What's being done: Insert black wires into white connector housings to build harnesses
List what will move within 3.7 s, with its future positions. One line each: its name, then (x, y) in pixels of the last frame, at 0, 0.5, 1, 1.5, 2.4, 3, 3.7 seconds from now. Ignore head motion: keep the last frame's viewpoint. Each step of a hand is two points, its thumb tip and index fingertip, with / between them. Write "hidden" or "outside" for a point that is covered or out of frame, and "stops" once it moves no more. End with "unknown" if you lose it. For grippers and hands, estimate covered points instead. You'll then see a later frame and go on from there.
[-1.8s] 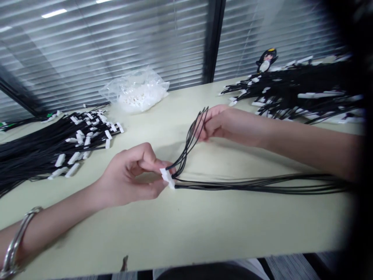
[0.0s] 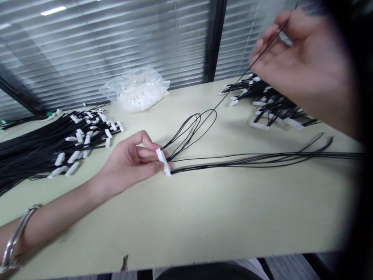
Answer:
black wire harness with white connector housings: (164, 163) (167, 167) (166, 169) (166, 169) (167, 169) (168, 175) (168, 179)
left hand: (167, 164)/(156, 155) (168, 170)/(157, 161) (166, 172)/(156, 160) (165, 170)/(157, 158) (166, 172)/(159, 163) (164, 179)/(160, 167) (160, 185)/(158, 177)
right hand: (283, 24)/(284, 21) (183, 150)/(185, 152) (186, 150)/(187, 151) (191, 148)/(190, 151) (188, 154)/(185, 159) (189, 135)/(190, 120) (198, 105)/(197, 128)

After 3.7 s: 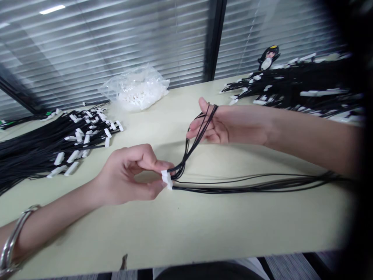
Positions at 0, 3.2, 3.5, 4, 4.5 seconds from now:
black wire harness with white connector housings: (167, 179) (165, 166) stops
left hand: (159, 185)/(157, 177) (166, 169)/(158, 159) stops
right hand: (197, 104)/(197, 128) (235, 74)/(235, 99) (259, 49)/(248, 54) (195, 107)/(201, 96) (192, 157)/(195, 160)

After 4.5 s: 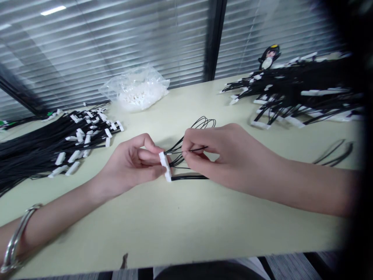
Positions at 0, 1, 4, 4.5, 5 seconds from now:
right hand: (192, 156)/(195, 160) (181, 155)/(192, 162) unknown

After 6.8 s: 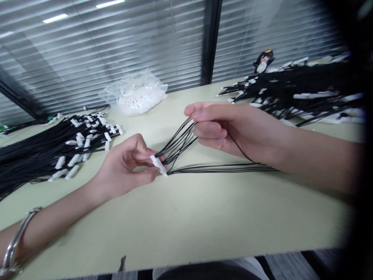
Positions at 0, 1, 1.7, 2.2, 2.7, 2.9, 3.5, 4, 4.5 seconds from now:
right hand: (194, 115)/(186, 115) (250, 62)/(249, 43) (186, 162)/(187, 163) (186, 161)/(188, 164) (185, 160)/(187, 164) (185, 159)/(187, 165) (185, 156)/(186, 163) (184, 157)/(187, 162) (183, 152)/(186, 159)

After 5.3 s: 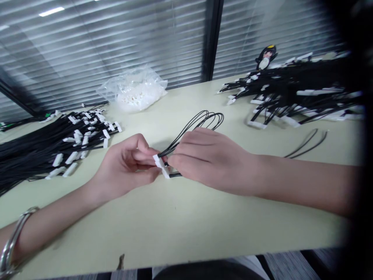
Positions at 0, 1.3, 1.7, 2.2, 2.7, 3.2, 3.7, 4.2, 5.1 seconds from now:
right hand: (177, 157)/(181, 166) (178, 161)/(181, 169) (176, 162)/(177, 169) (194, 116)/(208, 117) (200, 117)/(204, 121) (194, 129)/(191, 135) (182, 170)/(183, 177) (182, 171)/(181, 173) (184, 173)/(185, 176)

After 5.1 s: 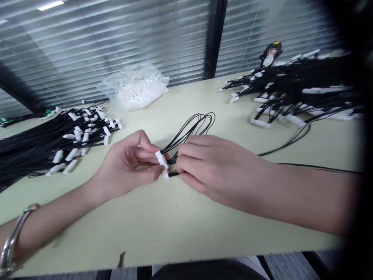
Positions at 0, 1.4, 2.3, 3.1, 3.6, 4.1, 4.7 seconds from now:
left hand: (163, 169)/(152, 158) (166, 167)/(152, 156) (163, 167)/(151, 156) (166, 168)/(158, 158) (164, 167)/(150, 156) (162, 175)/(149, 165) (163, 166)/(149, 157)

